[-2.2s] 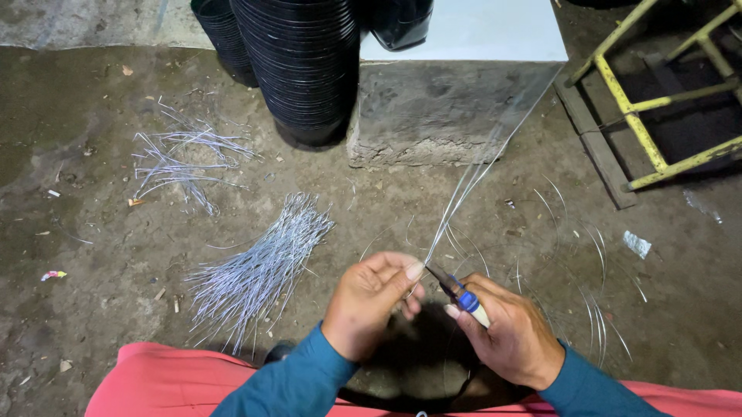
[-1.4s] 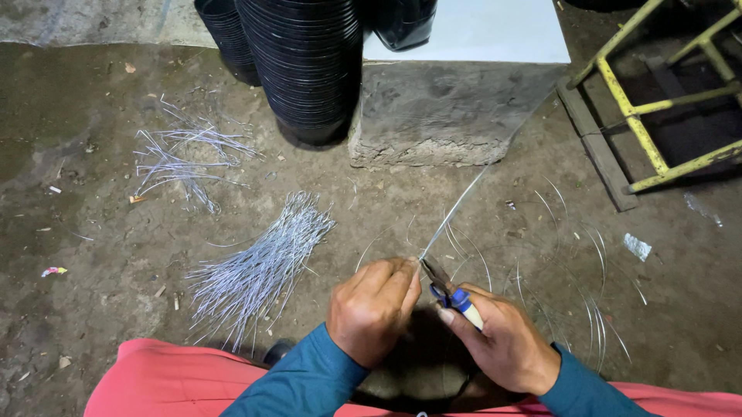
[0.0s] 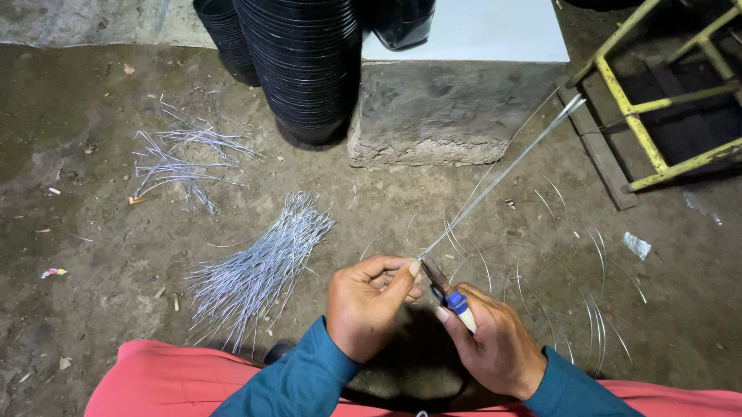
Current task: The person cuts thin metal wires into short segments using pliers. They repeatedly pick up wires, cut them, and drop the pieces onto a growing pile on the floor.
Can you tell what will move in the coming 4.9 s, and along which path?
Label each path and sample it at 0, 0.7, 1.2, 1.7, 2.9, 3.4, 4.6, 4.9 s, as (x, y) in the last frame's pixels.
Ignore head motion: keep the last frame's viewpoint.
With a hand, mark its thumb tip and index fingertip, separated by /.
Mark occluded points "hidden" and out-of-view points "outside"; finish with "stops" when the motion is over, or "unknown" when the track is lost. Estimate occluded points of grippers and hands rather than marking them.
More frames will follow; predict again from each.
blue and white handled pliers: (452, 299) (414, 332) (396, 342) stops
small bundle of thin wires: (481, 197) (465, 190) (437, 179) (422, 175) (251, 180) (303, 175) (376, 212) (427, 245)
left hand: (412, 273)/(418, 268) (410, 265)/(418, 264) (407, 273)/(412, 264) (402, 265)/(409, 259) (290, 206)/(289, 217) (335, 223)/(343, 226) (373, 217)/(373, 213) (412, 253)/(413, 247)
right hand: (441, 313)/(442, 298) (422, 347)/(432, 341) (401, 355)/(404, 349) (410, 273)/(407, 275) (430, 302)/(438, 301) (405, 273)/(402, 264) (413, 267)/(412, 250) (441, 256)/(433, 235)

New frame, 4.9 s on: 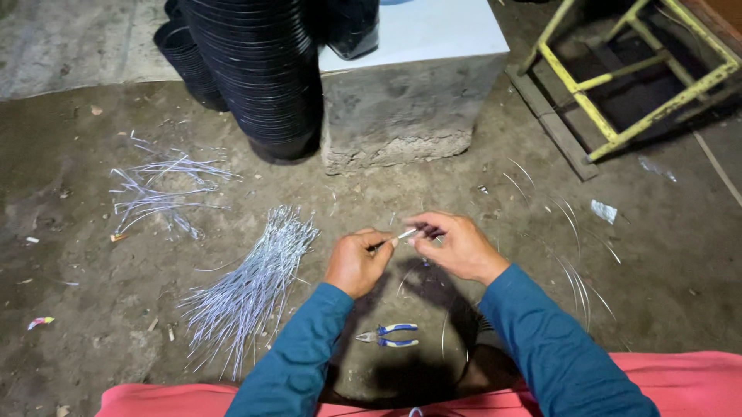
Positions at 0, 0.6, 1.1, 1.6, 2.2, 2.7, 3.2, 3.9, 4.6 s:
small bundle of thin wires: (405, 235) (404, 243) (413, 288) (214, 182) hidden hidden hidden hidden hidden
small bundle of thin wires: hidden hidden hidden hidden hidden hidden (316, 217) (308, 205) (366, 222)
single curved thin wire: (352, 274) (352, 274) (352, 274) (352, 274) (352, 274) (352, 274) (358, 259) (380, 245) (419, 220)
left hand: (392, 244)/(392, 239) (402, 251)/(403, 245) (411, 311)/(410, 311) (195, 177)/(199, 183) (287, 250)/(285, 250) (294, 267)/(290, 271) (316, 216)/(314, 217) (305, 226)/(306, 204) (362, 239)/(368, 225)
right hand: (418, 243)/(409, 225) (412, 244)/(417, 240) (447, 243)/(452, 237) (462, 256)/(463, 253) (350, 300)/(359, 299) (347, 307)/(352, 304) (344, 292)/(347, 289) (350, 293)/(355, 285) (400, 251)/(394, 249)

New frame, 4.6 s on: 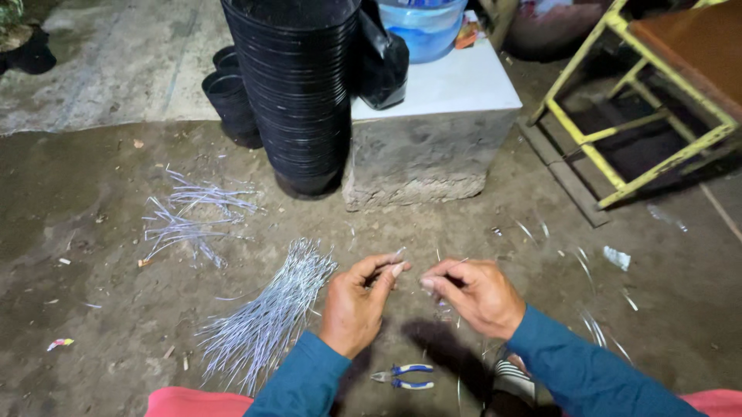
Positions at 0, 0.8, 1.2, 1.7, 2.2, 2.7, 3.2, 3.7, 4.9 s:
small bundle of thin wires: (398, 256) (421, 284) (431, 280) (389, 282) (313, 214) (286, 218) (285, 219) (267, 220) (354, 316)
single curved thin wire: (438, 257) (421, 268) (424, 264) (412, 311) (406, 334) (424, 336) (419, 341) (388, 320) (437, 319)
left hand: (394, 272)/(398, 259) (416, 294)/(418, 282) (422, 293)/(424, 279) (380, 268)/(384, 269) (329, 245)/(334, 235) (295, 231)/(301, 220) (292, 233)/(296, 220) (273, 229)/(280, 221) (436, 323)/(430, 317)
right hand: (429, 285)/(423, 283) (430, 298)/(432, 303) (438, 288)/(440, 284) (424, 334)/(424, 323) (417, 358)/(419, 357) (434, 355)/(440, 354) (429, 361)/(436, 358) (423, 352)/(425, 350) (462, 327)/(449, 311)

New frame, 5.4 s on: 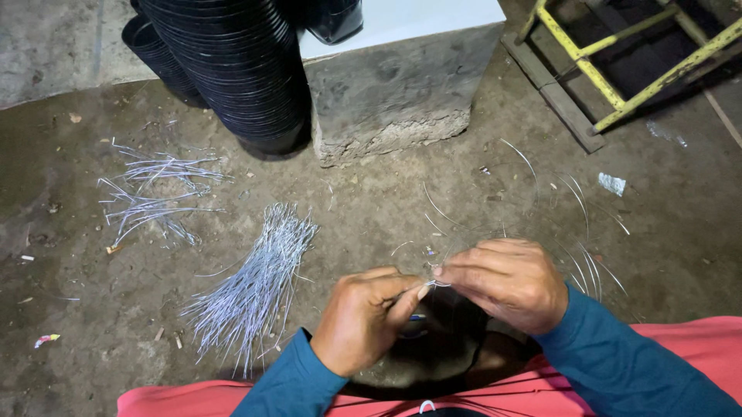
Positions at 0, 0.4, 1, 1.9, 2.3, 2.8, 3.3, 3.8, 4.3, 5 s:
small bundle of thin wires: (424, 286) (421, 284) (399, 283) (416, 271) (407, 294) (428, 295) (421, 284) (414, 277) (419, 288) (415, 264)
single curved thin wire: (438, 281) (439, 274) (436, 257) (426, 285) (447, 291) (448, 292) (437, 291) (426, 290) hidden hidden
left hand: (417, 297)/(422, 288) (425, 293)/(431, 285) (415, 283)/(417, 273) (411, 279)/(413, 270) (420, 300)/(425, 293) (422, 299)/(428, 290) (414, 292)/(416, 282) (409, 284)/(408, 281) (415, 292)/(415, 288) (402, 273)/(407, 269)
right hand: (448, 286)/(441, 272) (466, 294)/(445, 270) (458, 264)/(457, 252) (442, 308)/(435, 301) (438, 269)/(430, 269) (451, 271)/(446, 268) (449, 290)/(454, 290) (439, 314)/(436, 312) (427, 290)/(418, 299) (426, 291)/(415, 290)

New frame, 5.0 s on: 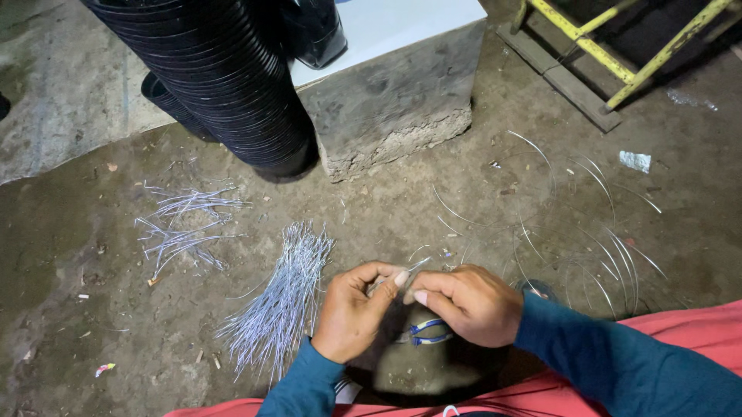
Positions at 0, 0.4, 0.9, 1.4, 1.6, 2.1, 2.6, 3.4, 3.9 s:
blue and white handled pliers: (424, 332) (424, 332) (424, 332) (424, 332) (424, 332) (424, 332) (424, 332) (426, 288) (426, 265)
small bundle of thin wires: (410, 271) (389, 243) (404, 249) (421, 250) (418, 234) (480, 166) (376, 269) (343, 230) (369, 240)
left hand: (399, 281)/(405, 276) (384, 254)/(387, 257) (390, 261)/(392, 257) (388, 273)/(391, 264) (352, 271)/(353, 266) (316, 268)/(326, 261) (393, 286)/(400, 284) (375, 274)/(376, 268) (374, 266)/(378, 261)
right hand: (422, 297)/(413, 296) (415, 287)/(406, 288) (428, 268)/(421, 265) (469, 221)/(465, 230) (526, 181)/(521, 189) (520, 176)/(523, 179) (407, 296)/(402, 288) (430, 345)/(425, 326) (426, 277)/(440, 269)

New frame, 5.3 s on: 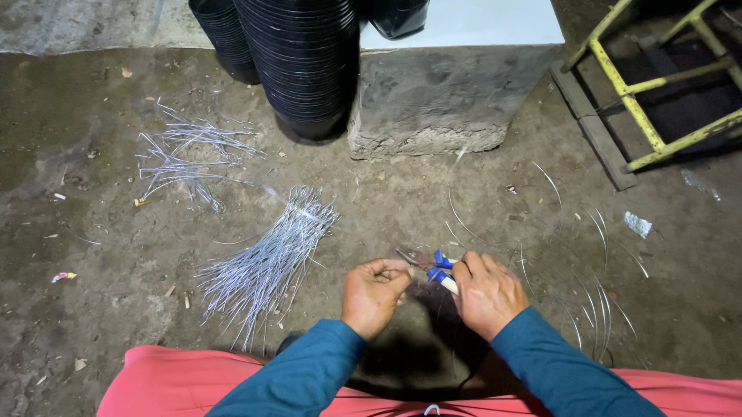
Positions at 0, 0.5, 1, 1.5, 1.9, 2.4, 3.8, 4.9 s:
blue and white handled pliers: (436, 272) (456, 279) (451, 290) (449, 293) stops
small bundle of thin wires: (408, 269) (438, 209) (464, 202) (456, 218) (448, 225) (456, 219) (460, 204) (471, 194)
right hand: (456, 287)/(460, 275) (454, 299)/(463, 305) (449, 311)/(461, 316) (445, 314)/(462, 321) (444, 316)/(461, 322) (444, 316)/(452, 311) (437, 317)/(444, 308) (439, 320)/(440, 308)

